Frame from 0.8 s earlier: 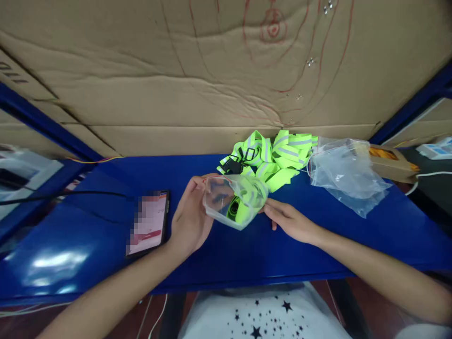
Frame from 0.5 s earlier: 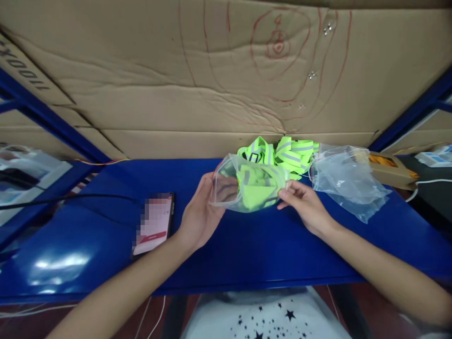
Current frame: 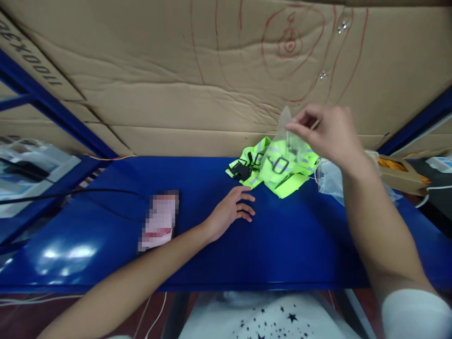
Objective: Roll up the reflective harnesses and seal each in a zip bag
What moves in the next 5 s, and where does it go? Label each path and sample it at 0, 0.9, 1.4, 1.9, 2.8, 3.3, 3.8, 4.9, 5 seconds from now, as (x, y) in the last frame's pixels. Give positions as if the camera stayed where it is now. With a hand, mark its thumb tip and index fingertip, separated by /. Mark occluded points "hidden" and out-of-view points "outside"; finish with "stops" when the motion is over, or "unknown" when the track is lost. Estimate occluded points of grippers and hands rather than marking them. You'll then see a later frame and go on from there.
clear plastic zip bag: (285, 153) (273, 106) (329, 135) (379, 161) stops
neon green reflective harness: (280, 164) (256, 167) (260, 184) (261, 184) (260, 199) (258, 207) (264, 206) (273, 225) (274, 223)
left hand: (244, 188)/(251, 191) (245, 190)/(252, 190) (248, 190)/(254, 189) (248, 190)/(255, 190) (265, 228)/(266, 232) (259, 246)/(267, 245) (261, 230)/(273, 209) (255, 224)/(269, 207) (248, 213)/(261, 195)
right hand: (287, 131)/(297, 131) (296, 83)/(300, 86) unknown

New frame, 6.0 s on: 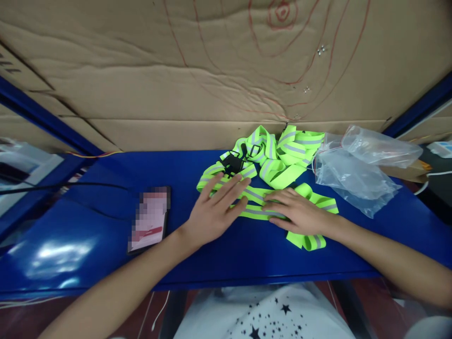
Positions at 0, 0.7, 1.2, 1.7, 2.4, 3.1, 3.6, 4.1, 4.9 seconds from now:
neon green reflective harness: (268, 207) (273, 206) (273, 207) (273, 208) (275, 209) (276, 205) (275, 205) (275, 206) (283, 215)
left hand: (233, 202)/(249, 197) (217, 184)/(230, 174) (227, 192)/(221, 176) (225, 195)/(218, 188) (222, 188)/(217, 180) (213, 183)/(208, 176) (216, 183)/(212, 174) (219, 180)/(214, 173) (262, 245)/(260, 227)
right hand: (272, 221)/(263, 210) (279, 210)/(280, 207) (273, 220)/(263, 206) (274, 220)/(262, 207) (275, 219)/(262, 207) (275, 218)/(262, 207) (274, 218)/(263, 207) (274, 218)/(263, 207) (273, 252)/(260, 219)

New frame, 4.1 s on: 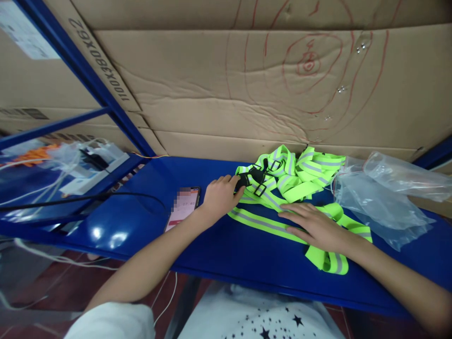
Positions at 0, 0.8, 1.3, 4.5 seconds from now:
neon green reflective harness: (290, 218) (298, 226) (299, 226) (304, 238)
left hand: (242, 187)/(238, 180) (275, 250)/(274, 234) (271, 245)/(283, 222) (233, 195)/(235, 181)
right hand: (288, 230)/(278, 217) (285, 261)/(276, 225) (286, 248)/(281, 229) (395, 238)/(392, 224)

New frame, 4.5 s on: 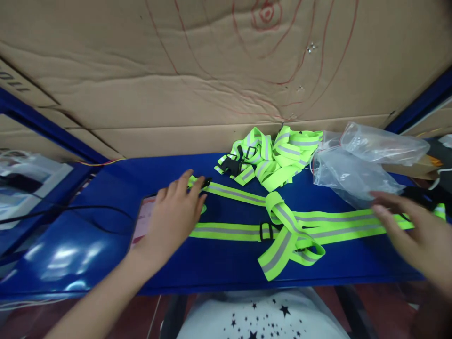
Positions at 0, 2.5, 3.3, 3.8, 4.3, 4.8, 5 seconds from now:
neon green reflective harness: (286, 229) (291, 206) hidden hidden (287, 217) (282, 214) (279, 211)
left hand: (205, 196)/(205, 179) (104, 147)/(103, 154) unknown

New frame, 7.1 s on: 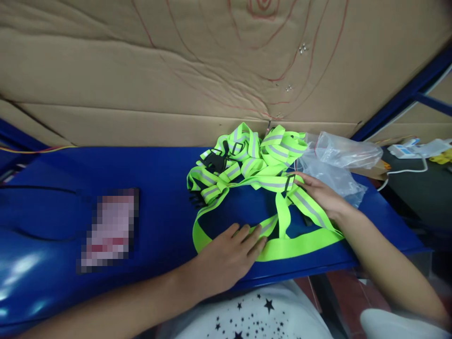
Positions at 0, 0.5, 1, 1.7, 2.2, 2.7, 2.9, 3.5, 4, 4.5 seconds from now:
neon green reflective harness: (268, 209) (268, 216) (266, 221) (260, 227) (259, 226) (255, 227) (254, 226) (248, 222) (252, 222) (249, 220)
left hand: (253, 253)/(265, 240) (267, 274)/(264, 250) (251, 230)/(256, 227) (231, 196)/(227, 205) (210, 192)/(224, 183) (201, 197)/(207, 186) (201, 190)/(198, 170) (92, 137)/(80, 129) (196, 189)/(209, 178) (226, 207)/(236, 183)
right hand: (291, 182)/(285, 178) (293, 185)/(288, 179) (289, 188)/(285, 185) (270, 215)/(270, 189) (324, 201)/(317, 190) (313, 229)/(307, 208) (310, 222)/(302, 203) (339, 207)/(339, 198) (328, 204)/(322, 183) (268, 205)/(250, 191)

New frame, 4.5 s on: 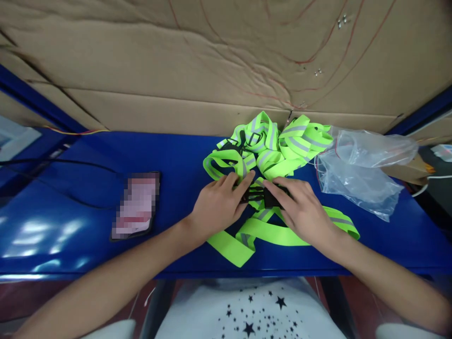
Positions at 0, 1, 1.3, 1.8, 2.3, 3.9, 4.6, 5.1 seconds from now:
neon green reflective harness: (263, 213) (269, 210) (265, 220) (261, 222) (256, 229) (258, 231) (250, 224) (251, 236)
left hand: (240, 198)/(252, 174) (263, 224)/(255, 172) (267, 244)/(270, 180) (263, 245)/(268, 195) (252, 225)/(251, 236) unknown
right hand: (284, 200)/(266, 184) (303, 196)/(296, 166) (280, 209)/(263, 194) (279, 212)/(271, 182) (296, 227)/(264, 197) (276, 235)/(271, 224) (258, 200)/(247, 196) (257, 232)/(258, 177)

